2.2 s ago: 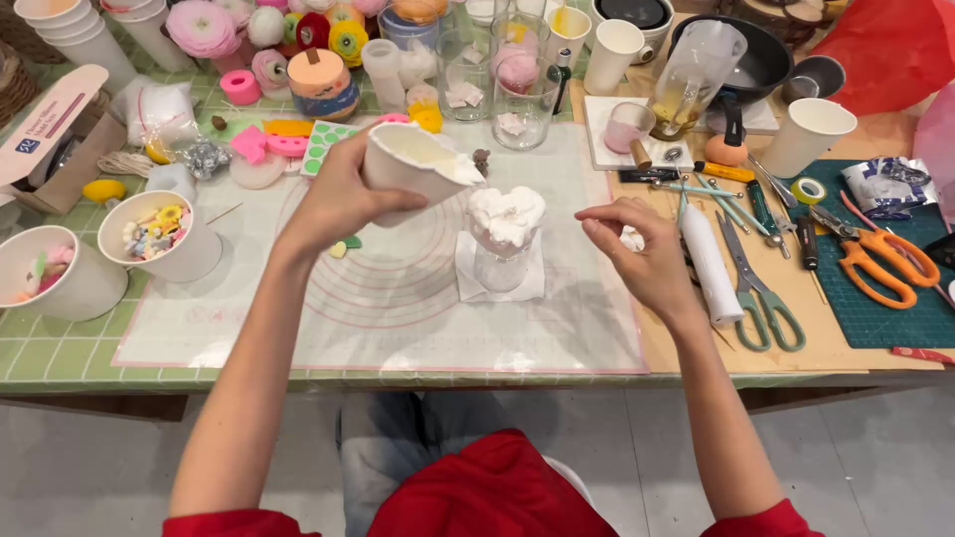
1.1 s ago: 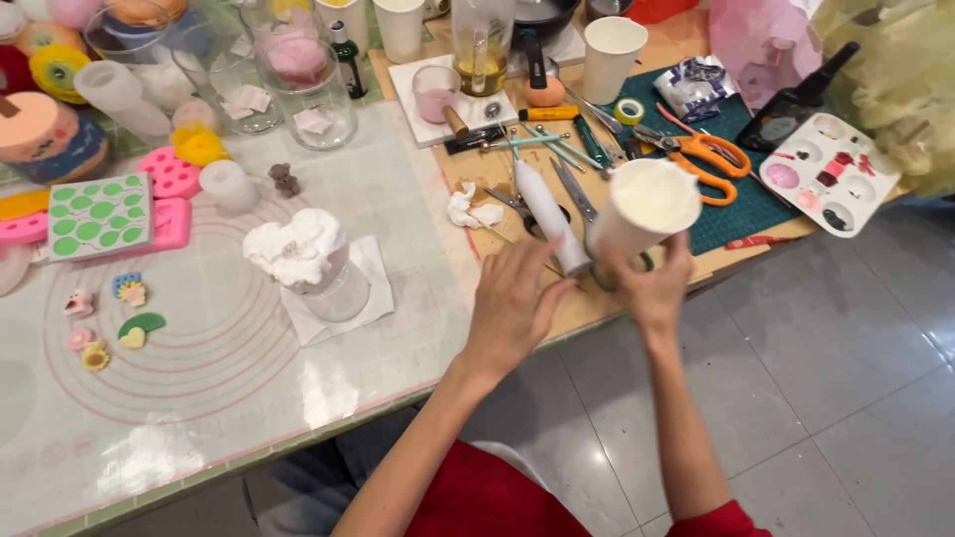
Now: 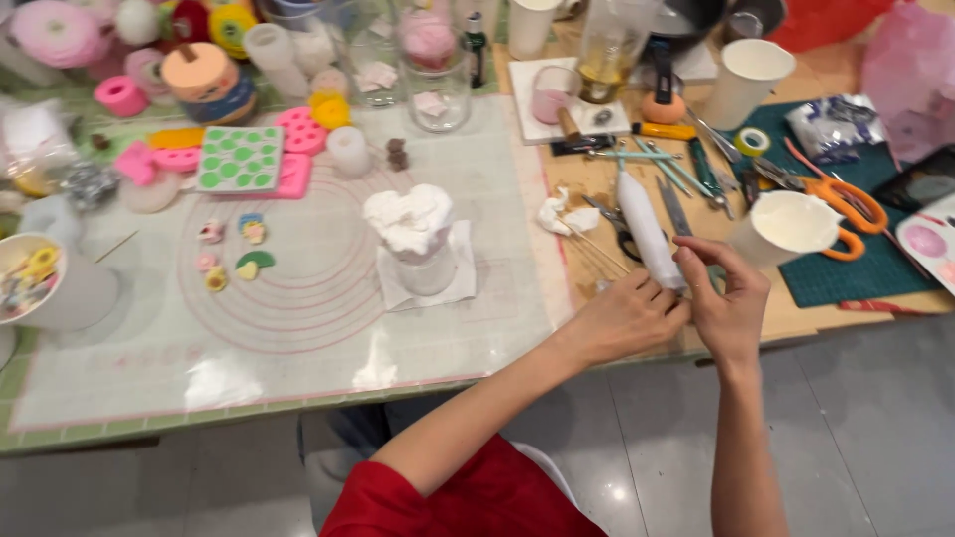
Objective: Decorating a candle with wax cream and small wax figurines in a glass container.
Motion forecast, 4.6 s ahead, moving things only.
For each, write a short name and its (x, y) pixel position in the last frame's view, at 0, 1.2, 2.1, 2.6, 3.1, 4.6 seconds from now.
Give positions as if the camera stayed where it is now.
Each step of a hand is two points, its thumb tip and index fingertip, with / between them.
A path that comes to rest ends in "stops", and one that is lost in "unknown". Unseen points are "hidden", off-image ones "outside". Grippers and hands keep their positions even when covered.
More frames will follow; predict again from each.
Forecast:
long wooden skewer: (603, 260) hidden (301, 236) (306, 228) (304, 221) (330, 191)
left hand: (662, 315)/(664, 309) (366, 349)/(369, 317) (154, 270)/(197, 265) (168, 247)/(208, 247) (163, 231)/(207, 238) (194, 182)/(233, 191)
right hand: (687, 251)/(685, 239) (564, 208)/(563, 188) (560, 265)/(555, 257) (558, 260)/(552, 255) (564, 261)/(557, 255) (576, 260)/(568, 257)

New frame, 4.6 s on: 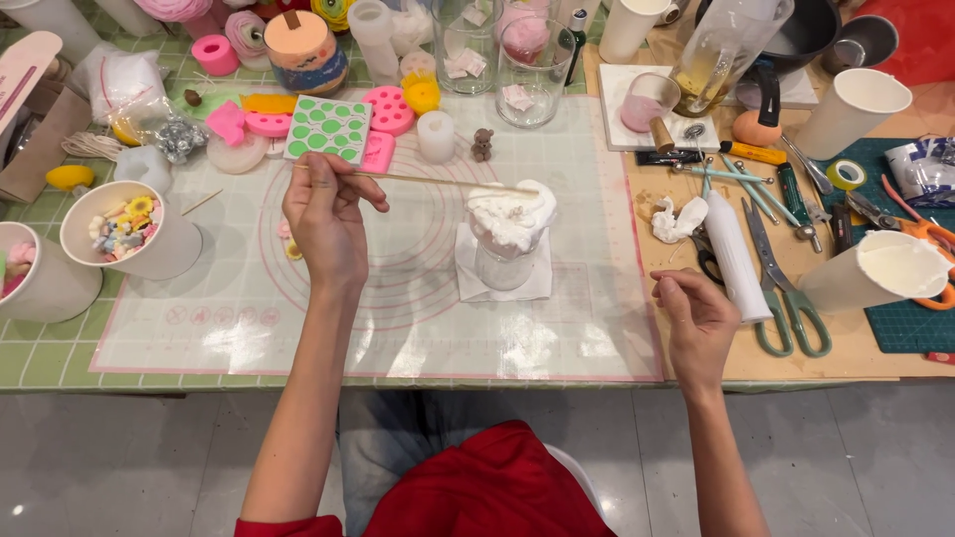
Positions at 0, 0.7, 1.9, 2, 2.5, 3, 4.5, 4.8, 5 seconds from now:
long wooden skewer: (421, 179) (430, 153) (447, 154) (451, 154) (449, 149) (441, 152) (464, 134) (468, 125) (479, 125)
left hand: (306, 156)/(339, 169) (328, 114)/(362, 132) (366, 75)/(387, 101) (369, 76)/(388, 102) (371, 73)/(390, 101) (357, 74)/(376, 99) (403, 25)/(416, 61) (418, 11)/(427, 48) outside/(442, 38)
right hand: (666, 282)/(656, 277) (669, 280)/(660, 275) (635, 183)/(628, 183) (632, 184)/(624, 182) (629, 188)/(621, 185) (637, 192)/(630, 190) (672, 210)/(660, 208) stops

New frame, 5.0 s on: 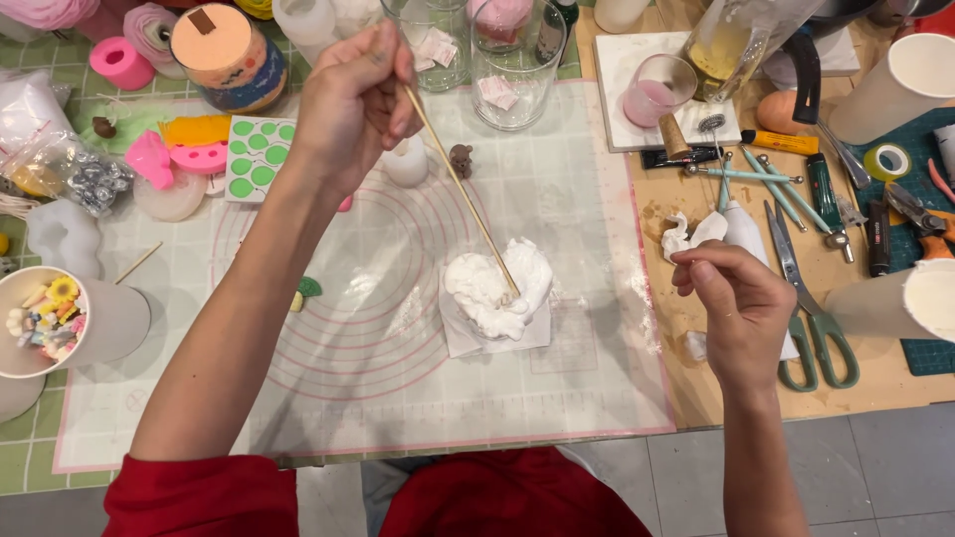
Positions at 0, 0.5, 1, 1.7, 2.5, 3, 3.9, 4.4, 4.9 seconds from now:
long wooden skewer: (455, 173) (485, 174) (494, 159) (487, 141) (463, 153) (468, 144) (391, 166) (380, 201) (369, 230)
left hand: (380, 21)/(396, 70) (445, 7)/(451, 64) (447, 4)/(455, 62) (423, 4)/(434, 53) (384, 24)/(403, 69) (381, 24)/(402, 69) (270, 54)/(303, 94) (256, 140)/(288, 164) (239, 199)/(274, 214)
right hand: (696, 264)/(681, 257) (698, 264)/(683, 257) (701, 264)/(685, 257) (705, 262)/(689, 258) (704, 267)/(687, 261) (704, 270)/(688, 263) (711, 275)/(694, 267) (714, 288)/(698, 280) (712, 300)/(696, 292)

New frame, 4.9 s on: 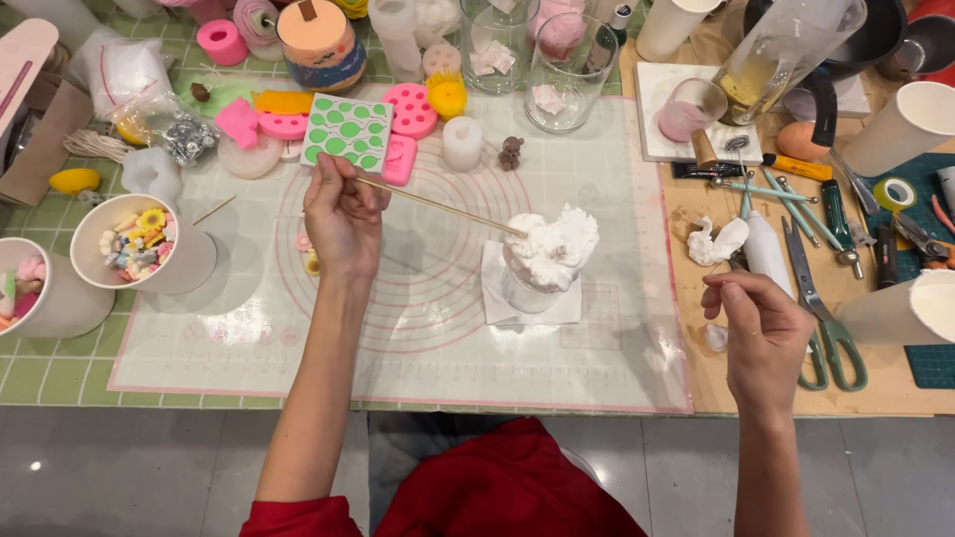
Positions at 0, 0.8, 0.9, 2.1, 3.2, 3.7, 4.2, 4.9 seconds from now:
long wooden skewer: (424, 201) (428, 211) (428, 207) (425, 207) (431, 230) (439, 237) (431, 227) (440, 234)
left hand: (318, 157)/(345, 175) (320, 167)/(350, 187) (318, 165)/(349, 185) (317, 171)/(344, 189) (327, 188)/(352, 208) (329, 187)/(355, 207) (327, 179)/(354, 200) (318, 171)/(348, 195)
right hand: (727, 286)/(713, 280) (723, 291)/(709, 284) (724, 290)/(710, 283) (727, 292)/(712, 285) (727, 296)/(710, 290) (731, 301)/(716, 294) (737, 303)/(722, 296) (738, 304)/(723, 297)

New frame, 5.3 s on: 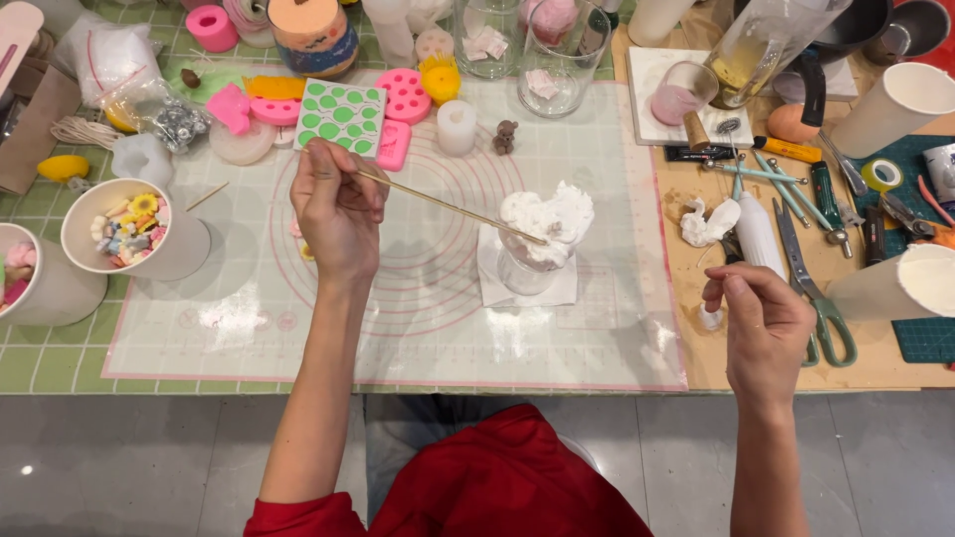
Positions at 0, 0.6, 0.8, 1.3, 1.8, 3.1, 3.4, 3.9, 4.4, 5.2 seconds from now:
long wooden skewer: (430, 198) (408, 186) (410, 187) (406, 180) (423, 211) (422, 230) (422, 231) (404, 229) (405, 223) (441, 234)
left hand: (314, 143)/(346, 170) (291, 136)/(329, 161) (294, 133)/(332, 159) (285, 132)/(324, 157) (302, 171)/(338, 195) (305, 217)/(344, 232) (304, 220)/(344, 232) (279, 219)/(321, 232) (282, 207)/(323, 224) (320, 216)/(358, 230)
right hand: (731, 279)/(714, 273) (729, 277)/(715, 270) (683, 259)/(681, 243) (564, 239)/(555, 216) (567, 229)/(556, 213) stops

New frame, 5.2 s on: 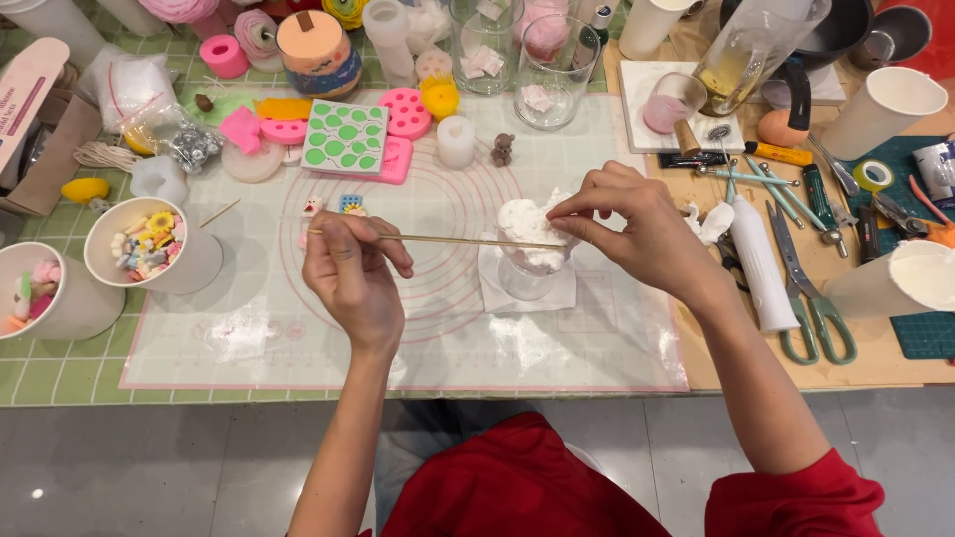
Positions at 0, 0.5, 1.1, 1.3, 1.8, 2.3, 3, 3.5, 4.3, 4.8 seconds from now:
long wooden skewer: (437, 239) (454, 229) (525, 317) (535, 313) (560, 303) (556, 323) (509, 237) (458, 208) (441, 202) (470, 174)
left hand: (322, 223)/(359, 237) (341, 210)/(377, 226) (472, 414)/(478, 382) (487, 420)/(492, 380) (540, 398)/(539, 393) (547, 423)/(538, 419) (446, 271)/(460, 280) (382, 213)/(407, 224) (341, 210)/(367, 220) (383, 150)/(408, 169)
right hand: (559, 227)/(551, 215) (606, 211)/(597, 198) (649, 273)/(641, 262) (650, 276)/(641, 264) stops

